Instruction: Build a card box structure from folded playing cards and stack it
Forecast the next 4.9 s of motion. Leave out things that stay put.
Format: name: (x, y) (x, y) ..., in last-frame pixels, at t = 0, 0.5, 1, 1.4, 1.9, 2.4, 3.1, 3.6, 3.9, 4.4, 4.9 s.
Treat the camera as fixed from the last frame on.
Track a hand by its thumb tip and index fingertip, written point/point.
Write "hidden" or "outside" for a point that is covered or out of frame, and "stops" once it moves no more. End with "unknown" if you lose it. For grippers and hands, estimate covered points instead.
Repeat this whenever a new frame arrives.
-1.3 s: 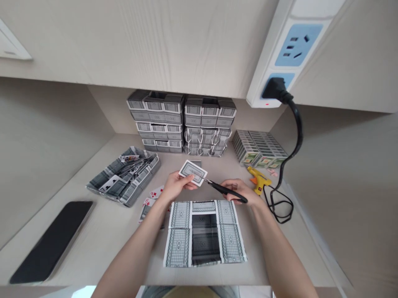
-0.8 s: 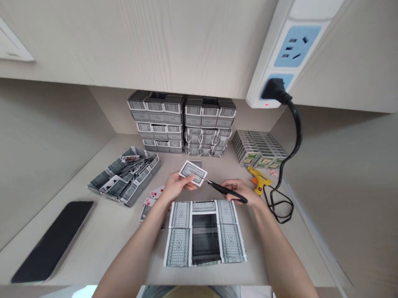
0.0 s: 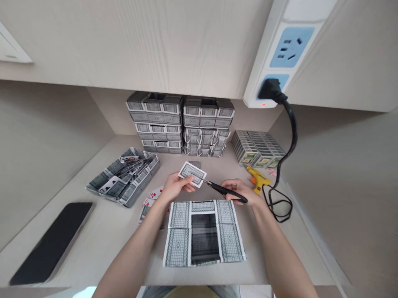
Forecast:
left hand: (195, 178)/(194, 180) (195, 178)/(193, 180) (195, 178)/(193, 180) (195, 179)/(194, 180) (195, 179)/(194, 180) (195, 178)/(193, 180) (194, 176)/(194, 179) (189, 175)/(190, 180) (190, 176)/(189, 182) (192, 177)/(189, 185) (192, 176)/(186, 186)

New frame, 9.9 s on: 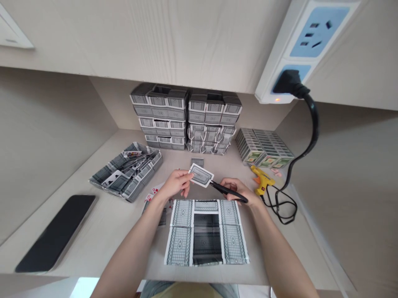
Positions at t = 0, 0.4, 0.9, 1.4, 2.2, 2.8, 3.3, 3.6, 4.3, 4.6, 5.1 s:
black scissors: (224, 190) (224, 190) (223, 189) (226, 171) (223, 172) (226, 173) stops
playing card with gray patterned back: (201, 175) (201, 175) (200, 175) (201, 179) (187, 166) (219, 172) (240, 178) (238, 175) (233, 190) (237, 185) (237, 187)
gray card box with rectangular opening: (206, 232) (206, 232) (206, 232) (206, 232) (206, 232) (207, 235) (203, 223) (207, 215) (210, 215) stops
left hand: (196, 176)/(188, 183) (196, 176)/(189, 184) (198, 177)/(189, 184) (196, 175)/(188, 185) (186, 165)/(182, 174) (215, 213)/(217, 192) (201, 197)/(195, 196) (197, 202)/(176, 179) (210, 197)/(213, 178) (211, 196)/(214, 178) (208, 200)/(205, 171)
right hand: (225, 198)/(221, 191) (223, 199)/(220, 191) (222, 201)/(221, 190) (226, 181)/(227, 172) (229, 175)/(227, 171) (226, 172)/(226, 176) (248, 181)/(249, 185) (246, 180)/(247, 183) (238, 195)/(236, 195) (242, 193)/(236, 192) (242, 193)/(238, 193)

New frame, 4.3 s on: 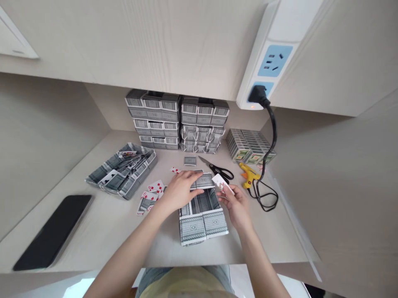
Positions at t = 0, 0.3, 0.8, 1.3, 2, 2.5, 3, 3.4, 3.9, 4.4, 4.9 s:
playing card with gray patterned back: (222, 184) (225, 180) (226, 182) (229, 184) (241, 185) (228, 175) (201, 183) (201, 182) (201, 182) (199, 185) (198, 186)
left hand: (202, 191)/(204, 174) (203, 190)/(205, 174) (200, 193)/(197, 168) (186, 192)/(186, 173) (200, 192)/(210, 183) (191, 186)/(193, 179) (189, 187)/(193, 181) (190, 187)/(193, 181) (189, 187)/(192, 181) (192, 189)/(193, 180) (197, 192)/(197, 181)
right hand: (225, 188)/(225, 188) (229, 185)/(225, 186) (230, 186)/(226, 186) (229, 192)/(229, 192) (233, 193)/(237, 198) (224, 188)/(227, 177) (202, 192)/(200, 181) (203, 190)/(199, 179) (202, 189)/(199, 179) (208, 188)/(204, 188) (211, 189)/(205, 190)

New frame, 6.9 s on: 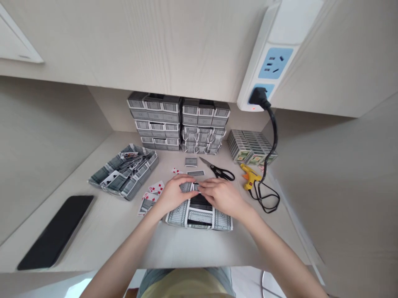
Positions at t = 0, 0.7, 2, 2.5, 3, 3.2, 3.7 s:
left hand: (197, 192)/(197, 182) (197, 193)/(198, 181) (200, 192)/(202, 187) (199, 192)/(202, 184) (202, 193)/(207, 184) (202, 193)/(207, 183) (206, 233)/(206, 205)
right hand: (203, 195)/(197, 193) (200, 194)/(194, 189) (207, 195)/(206, 179) (213, 187)/(206, 182) (216, 181)/(211, 184) (214, 181)/(211, 185) (224, 177)/(213, 179)

